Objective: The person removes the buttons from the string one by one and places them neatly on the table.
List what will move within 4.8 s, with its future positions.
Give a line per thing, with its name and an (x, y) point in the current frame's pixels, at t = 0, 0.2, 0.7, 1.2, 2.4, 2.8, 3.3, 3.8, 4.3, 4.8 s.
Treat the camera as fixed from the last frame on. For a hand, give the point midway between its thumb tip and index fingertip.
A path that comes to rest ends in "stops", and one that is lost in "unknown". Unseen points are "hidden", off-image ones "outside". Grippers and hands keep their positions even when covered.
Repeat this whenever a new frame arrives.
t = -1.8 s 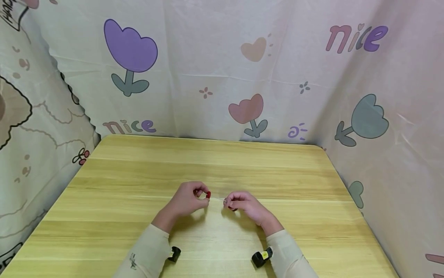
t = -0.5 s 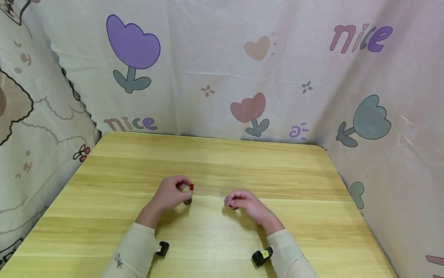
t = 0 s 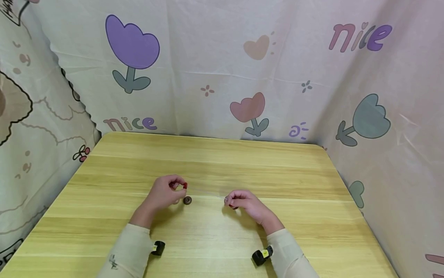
red button: (185, 185) (182, 185) (177, 184) (170, 183) (159, 186) (159, 195) (164, 199) (165, 199) hidden hidden
left hand: (179, 191) (176, 190) (170, 189) (164, 187) (153, 190) (153, 199) (157, 203) (158, 203) (166, 197) (182, 195)

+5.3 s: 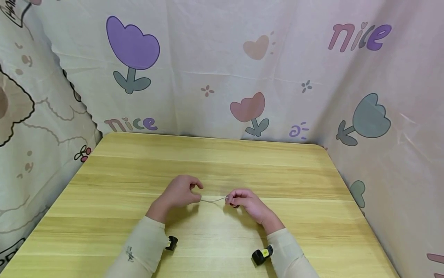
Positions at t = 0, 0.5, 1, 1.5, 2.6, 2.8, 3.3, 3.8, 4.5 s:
pink button: (228, 198) (228, 199) (228, 199) (227, 199) (224, 196) (220, 195) (214, 192) (206, 188) (191, 183)
thin string with threaded buttons: (207, 201) (219, 200) (181, 195) (181, 194) (182, 194) (182, 194) (222, 196) (216, 194) (209, 191)
left hand: (194, 195) (210, 201) (219, 202) (220, 201) (221, 202) (218, 201) (209, 198) (201, 193) (186, 186)

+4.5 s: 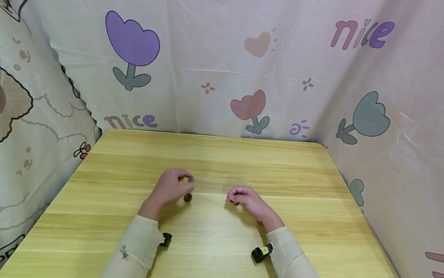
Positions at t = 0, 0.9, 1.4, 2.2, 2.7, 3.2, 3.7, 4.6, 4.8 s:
pink button: (191, 181) (176, 178) (172, 176) (161, 175) (169, 186) (181, 202) (184, 208) stops
thin string with threaded buttons: (209, 189) (202, 187) (201, 186) (198, 185) (200, 194) stops
left hand: (187, 184) (172, 180) (166, 180) (154, 177) (165, 188) (174, 208) (177, 215) stops

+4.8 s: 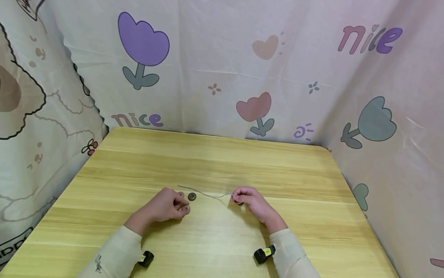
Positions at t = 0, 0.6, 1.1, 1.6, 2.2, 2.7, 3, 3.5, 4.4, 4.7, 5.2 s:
thin string with threaded buttons: (205, 194) (205, 194) (206, 194) (212, 196) (226, 195) (228, 196) (228, 196) (228, 196) (216, 194) stops
left hand: (183, 214) (185, 213) (186, 212) (204, 200) (223, 196) (223, 198) (225, 200) (223, 195) (211, 188) stops

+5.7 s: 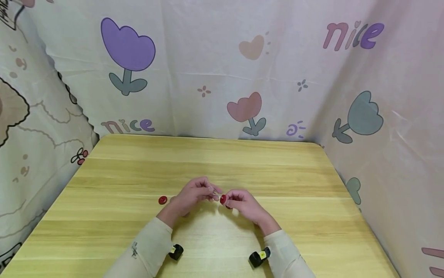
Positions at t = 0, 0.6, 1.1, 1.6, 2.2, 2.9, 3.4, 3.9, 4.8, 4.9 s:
red button: (223, 199) (223, 201) (222, 200) (224, 199) (224, 199) (217, 196) (213, 196) (206, 194) (195, 191) (193, 192)
left hand: (207, 193) (216, 201) (214, 202) (215, 198) (221, 203) (214, 200) (209, 200) (203, 199) (191, 196) (190, 196)

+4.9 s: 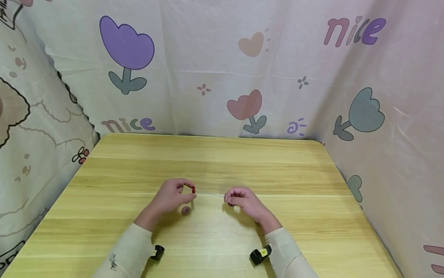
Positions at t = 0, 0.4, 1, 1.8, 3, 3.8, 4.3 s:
red button: (194, 190) (187, 189) (180, 188) (172, 188) (159, 187) (163, 198) (170, 207)
thin string with threaded buttons: (208, 194) (206, 194) (203, 193) (199, 194) (196, 193) (198, 199) (199, 198)
left hand: (190, 194) (184, 194) (177, 193) (168, 195) (154, 191) (159, 203) (166, 212)

